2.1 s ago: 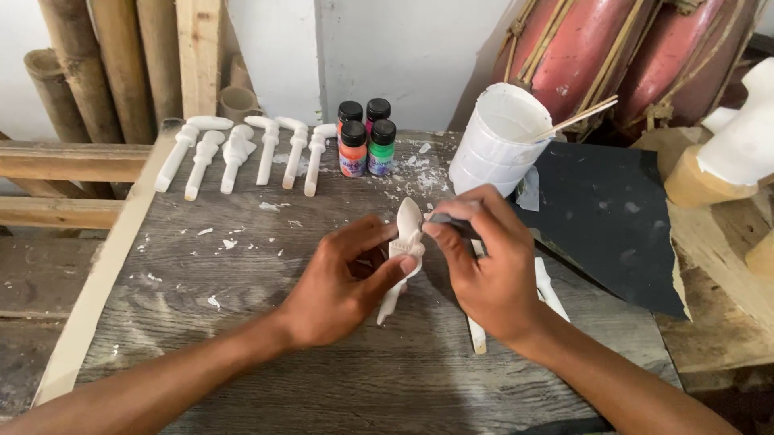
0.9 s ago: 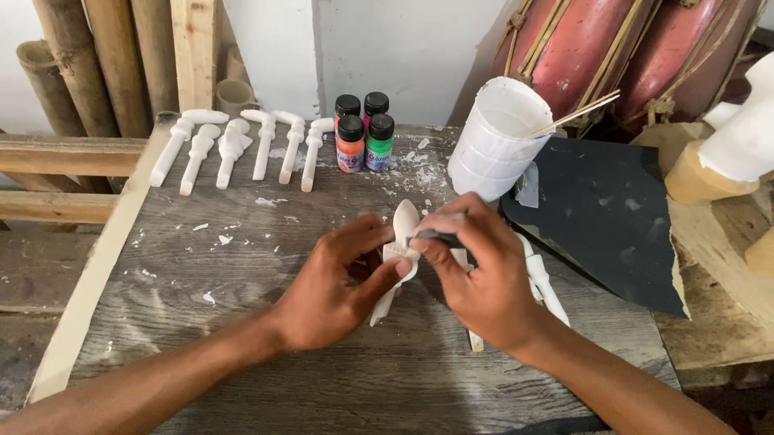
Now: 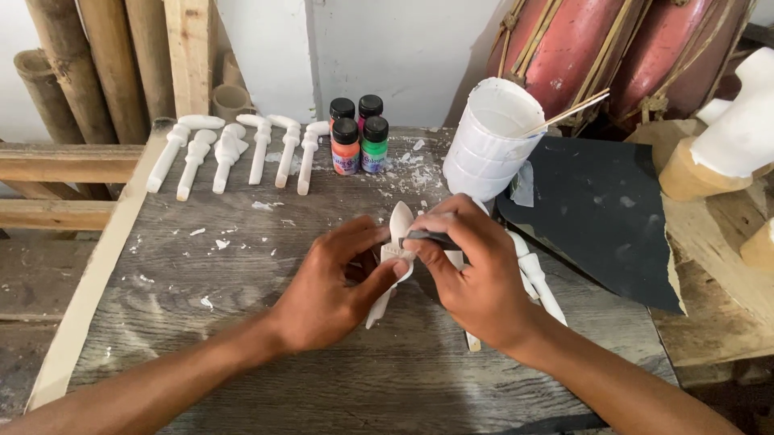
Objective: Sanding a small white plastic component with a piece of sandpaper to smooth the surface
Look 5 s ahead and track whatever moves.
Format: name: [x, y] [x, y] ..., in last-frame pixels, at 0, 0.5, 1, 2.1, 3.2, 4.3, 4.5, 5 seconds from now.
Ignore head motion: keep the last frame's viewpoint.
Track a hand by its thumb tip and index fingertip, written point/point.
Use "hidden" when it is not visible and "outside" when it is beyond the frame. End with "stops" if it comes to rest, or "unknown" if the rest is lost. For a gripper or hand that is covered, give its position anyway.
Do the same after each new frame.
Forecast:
white carved figurine piece: [394, 255] [396, 253] [395, 253] [394, 252] [383, 243] [391, 246] [391, 246] [393, 253]
small folded gray sandpaper: [432, 238] [434, 232] [434, 228] [427, 230] [446, 221] [429, 232] [432, 232] [431, 249]
left hand: [408, 258]/[398, 265] [408, 259]/[410, 247] [407, 257]/[411, 248] [405, 258]/[411, 250] [372, 232]/[400, 226] [389, 244]/[386, 266] [387, 244]/[401, 263] [391, 246]/[398, 275]
right hand: [411, 240]/[415, 232] [412, 232]/[416, 225] [414, 229]/[420, 222] [408, 238]/[412, 231] [455, 224]/[395, 204] [404, 242]/[420, 244] [410, 235]/[431, 240] [404, 242]/[431, 244]

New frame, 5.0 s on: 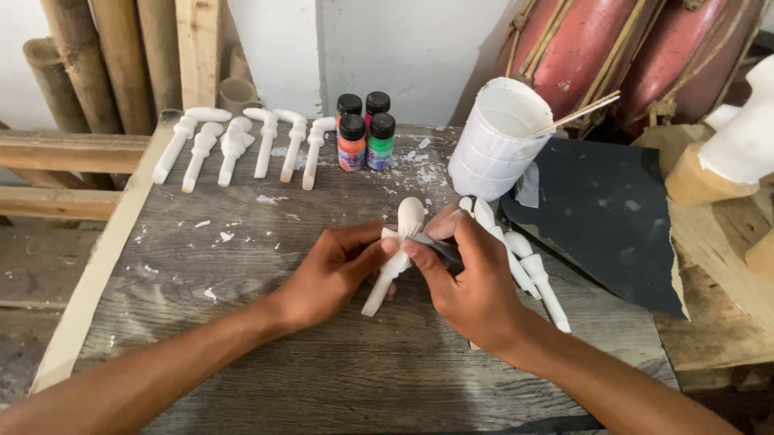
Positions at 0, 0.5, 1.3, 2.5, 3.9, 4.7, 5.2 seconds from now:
white carved figurine piece: [399, 251] [401, 251] [404, 251] [398, 245] [387, 232] stops
small folded gray sandpaper: [438, 248] [434, 251] [431, 247] [426, 244] [421, 239] [409, 240] [412, 238]
left hand: [398, 244]/[403, 273] [400, 246]/[414, 245] [399, 245]/[407, 266] [395, 237]/[396, 261] [402, 257]/[395, 224] [401, 260]/[404, 228] [400, 251]/[400, 230]
right hand: [411, 240]/[437, 244] [408, 246]/[427, 253] [401, 247]/[429, 246] [396, 248]/[426, 244] [422, 249]/[432, 255] [423, 240]/[432, 248] [434, 234]/[432, 244]

